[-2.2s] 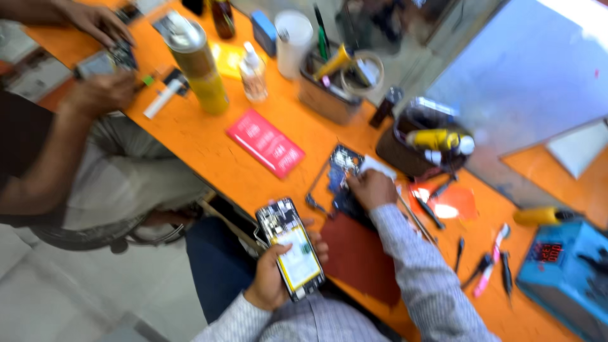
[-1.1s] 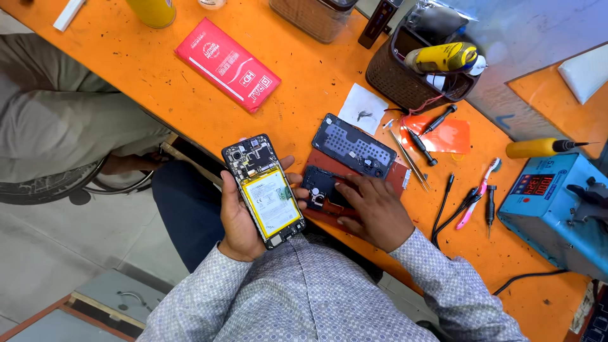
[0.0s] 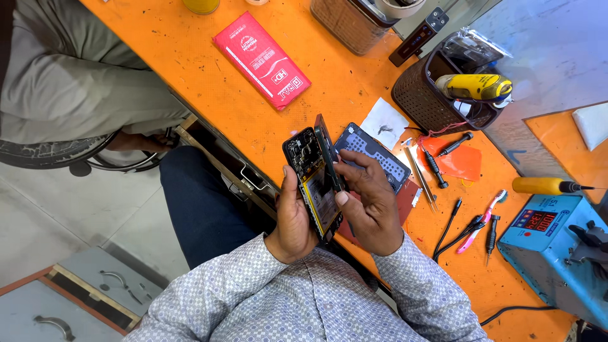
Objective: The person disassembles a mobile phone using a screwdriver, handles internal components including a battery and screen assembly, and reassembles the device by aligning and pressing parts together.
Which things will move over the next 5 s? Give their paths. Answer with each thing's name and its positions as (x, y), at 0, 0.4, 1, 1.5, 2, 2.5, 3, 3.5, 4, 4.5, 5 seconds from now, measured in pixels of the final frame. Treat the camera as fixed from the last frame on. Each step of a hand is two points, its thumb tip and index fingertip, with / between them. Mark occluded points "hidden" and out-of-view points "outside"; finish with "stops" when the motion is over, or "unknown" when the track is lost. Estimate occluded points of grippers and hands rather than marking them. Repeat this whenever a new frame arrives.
opened smartphone with yellow-edged battery: (312, 185) (316, 190) (316, 193) (322, 193) (322, 192) (321, 193) stops
black plastic phone midframe: (330, 171) (367, 171) (345, 177) (370, 173) (346, 172) (344, 175) (342, 176) (339, 178) (337, 179) (334, 180) (328, 188)
left hand: (282, 168)/(334, 162) (280, 168)/(337, 154) (284, 167)/(341, 159) (291, 169)/(342, 157) (294, 171)/(347, 168) (295, 172)/(350, 167) (294, 171)/(350, 170) (298, 172)/(352, 171) (301, 174)/(356, 170) (299, 175)/(353, 171) (294, 172)/(343, 159)
right hand: (340, 195)/(335, 168) (371, 190)/(361, 167) (352, 198)/(348, 179) (379, 193)/(356, 164) (349, 201)/(339, 170) (343, 202)/(336, 173) (343, 206)/(336, 176) (348, 204)/(335, 173) (349, 207)/(335, 174) (341, 207)/(336, 176) (324, 217)/(359, 163)

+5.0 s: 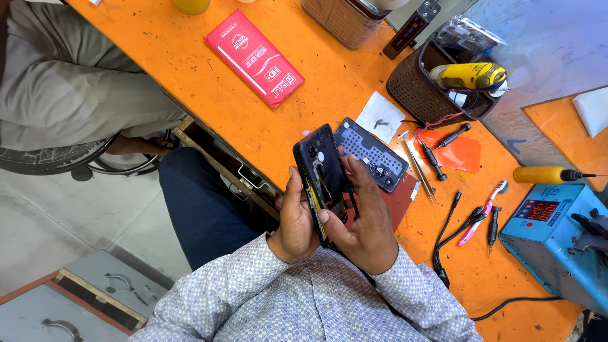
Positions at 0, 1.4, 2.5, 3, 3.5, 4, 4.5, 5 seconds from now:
opened smartphone with yellow-edged battery: (313, 190) (312, 182) (330, 188) (330, 192) (342, 204) (351, 194) (350, 189) (336, 179)
black plastic phone midframe: (324, 183) (312, 182) (330, 185) (330, 190) (342, 202) (351, 192) (351, 185) (345, 175)
left hand: (288, 168)/(338, 153) (310, 167)/(337, 152) (336, 197)/(326, 185) (323, 200)/(324, 186) (320, 212)/(320, 195) (329, 196)/(339, 185) (343, 200)/(345, 186) (338, 188)/(346, 178)
right hand: (320, 212)/(353, 157) (338, 217)/(334, 204) (357, 191)/(356, 176) (358, 197)/(370, 175) (385, 213)/(396, 194) (367, 203)/(374, 181) (360, 197)/(372, 182) (362, 201)/(377, 184)

